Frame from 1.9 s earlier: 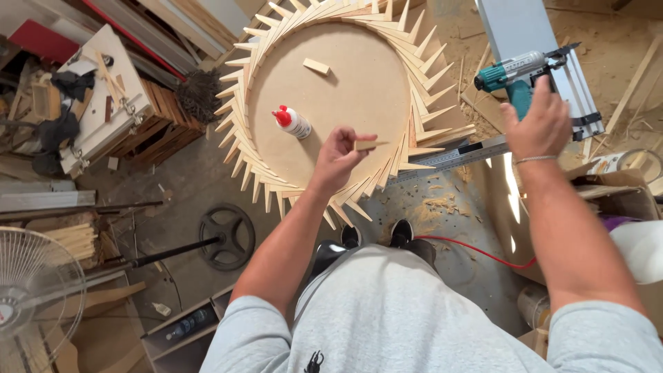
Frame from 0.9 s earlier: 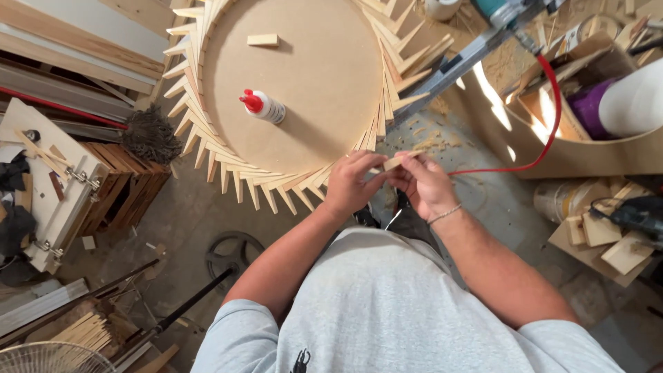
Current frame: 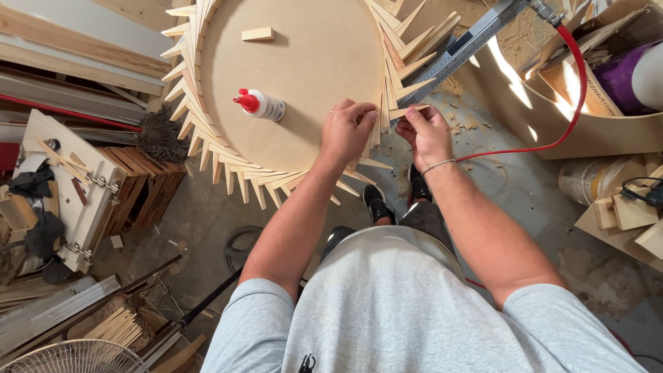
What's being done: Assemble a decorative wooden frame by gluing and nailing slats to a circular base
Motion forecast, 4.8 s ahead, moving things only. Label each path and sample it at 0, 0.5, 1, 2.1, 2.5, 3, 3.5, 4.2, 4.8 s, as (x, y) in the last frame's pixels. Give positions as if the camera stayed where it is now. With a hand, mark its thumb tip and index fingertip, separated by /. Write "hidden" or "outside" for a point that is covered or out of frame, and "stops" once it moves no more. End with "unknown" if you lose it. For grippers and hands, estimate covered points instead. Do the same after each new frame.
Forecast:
left hand: (377, 115)/(375, 109) (394, 121)/(376, 109) (394, 122)/(375, 113) (389, 119)/(374, 108) (393, 120)/(373, 111) (389, 113)/(373, 112) (391, 118)/(375, 114) (387, 117)/(377, 105) (385, 122)/(374, 109)
right hand: (409, 109)/(412, 109) (398, 112)/(396, 119) (398, 112)/(397, 120) (400, 109)/(393, 121) (398, 110)/(396, 127) (403, 107)/(386, 105) (414, 97)/(407, 102) (403, 159)/(392, 136) (394, 160)/(373, 150)

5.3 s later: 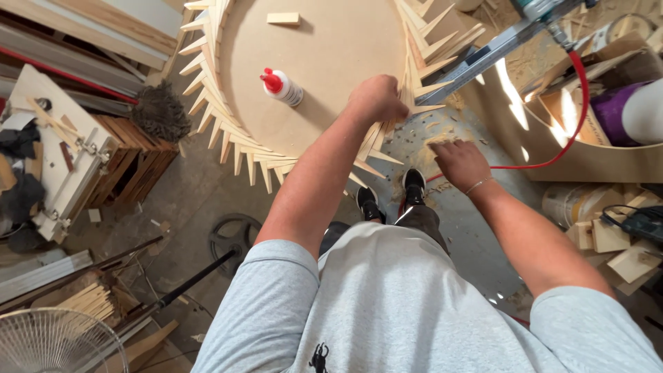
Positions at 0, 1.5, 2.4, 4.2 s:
teal and silver pneumatic nail gun: (537, 8) outside (432, 185) (430, 181)
right hand: (437, 159)/(434, 150) outside (408, 179)/(417, 168) (424, 169)/(424, 180)

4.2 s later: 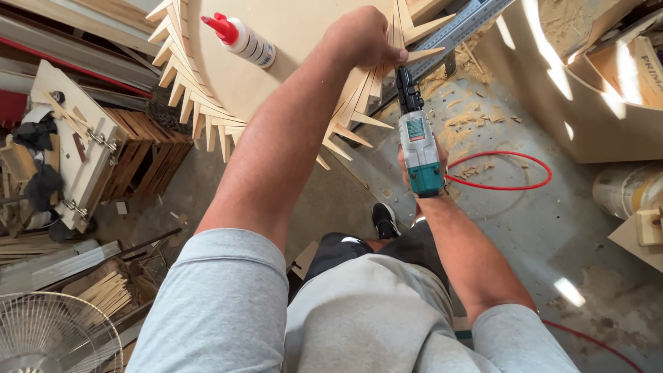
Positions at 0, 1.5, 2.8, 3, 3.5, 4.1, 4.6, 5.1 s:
teal and silver pneumatic nail gun: (418, 140) outside outside outside outside outside stops
tapered wooden slat: (423, 54) (420, 50) (416, 33) stops
left hand: (407, 60)/(378, 58) (407, 54)/(383, 55) (421, 84)/(404, 75) (416, 82)/(404, 78) (386, 81)/(385, 88) (280, 154)/(295, 157) (265, 133)/(272, 142) (238, 155)/(244, 156)
right hand: (428, 139)/(429, 153) outside outside outside outside outside outside outside

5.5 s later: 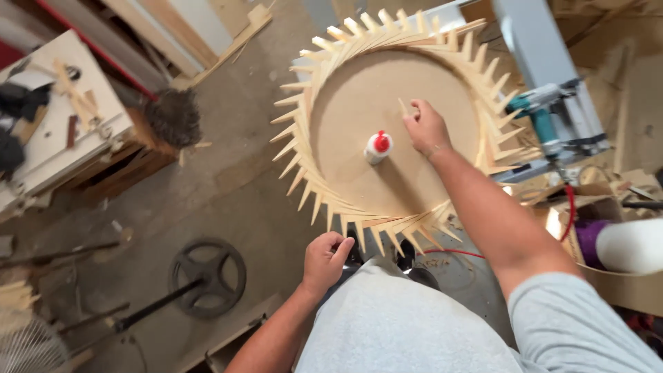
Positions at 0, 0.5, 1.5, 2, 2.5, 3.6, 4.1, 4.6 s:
tapered wooden slat: (404, 108) (484, 249) (482, 231) (473, 222) (468, 213) stops
left hand: (351, 236)/(347, 244) (459, 241)/(463, 234) (477, 236)/(482, 221) (474, 228)/(475, 211) (453, 198)/(449, 193) (461, 203)/(450, 195) (461, 204)/(452, 194) (468, 207)/(453, 197)
right hand: (407, 115)/(413, 105) (474, 253)/(482, 240) (478, 232)/(473, 227) (474, 224)/(469, 220) (469, 213)/(466, 212) (451, 208)/(446, 211) (462, 208)/(446, 207) (461, 205)/(445, 207)

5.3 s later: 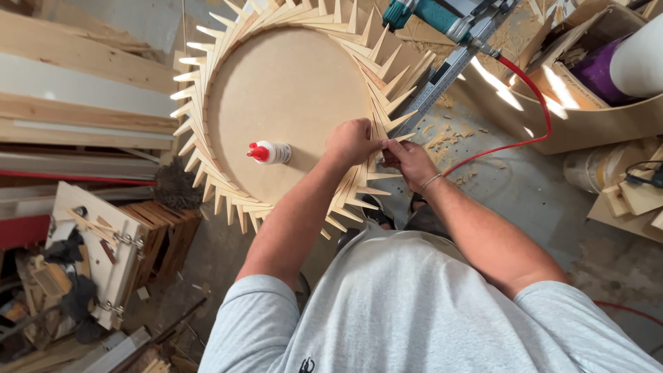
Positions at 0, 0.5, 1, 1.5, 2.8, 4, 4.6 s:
teal and silver pneumatic nail gun: (417, 8) (417, 8) outside (527, 85) (432, 198) (429, 193) (422, 194)
right hand: (389, 139)/(389, 151) (454, 53)/(463, 47) (427, 21)/outside (502, 102)/(521, 84) (423, 207)/(432, 190) (448, 170)/(433, 170) (439, 174)/(428, 168)

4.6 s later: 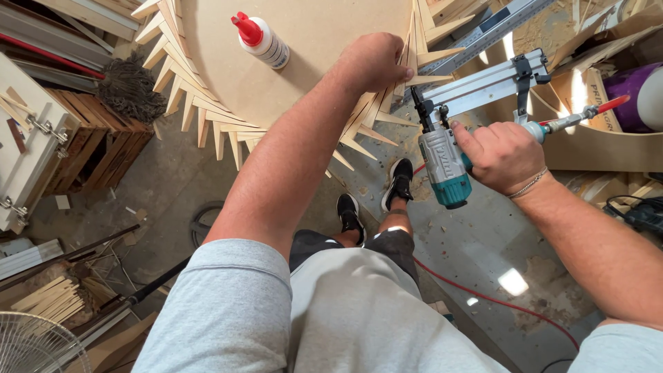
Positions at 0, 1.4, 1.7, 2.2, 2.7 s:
teal and silver pneumatic nail gun: (443, 153) (439, 155) (492, 153) outside outside
left hand: (409, 74)/(392, 66) (416, 39)/(392, 56) (410, 50)/(393, 66) (417, 81)/(396, 79) (410, 60)/(391, 76)
right hand: (468, 136)/(457, 125) (470, 141)/(454, 127) (513, 145)/(508, 125) outside outside

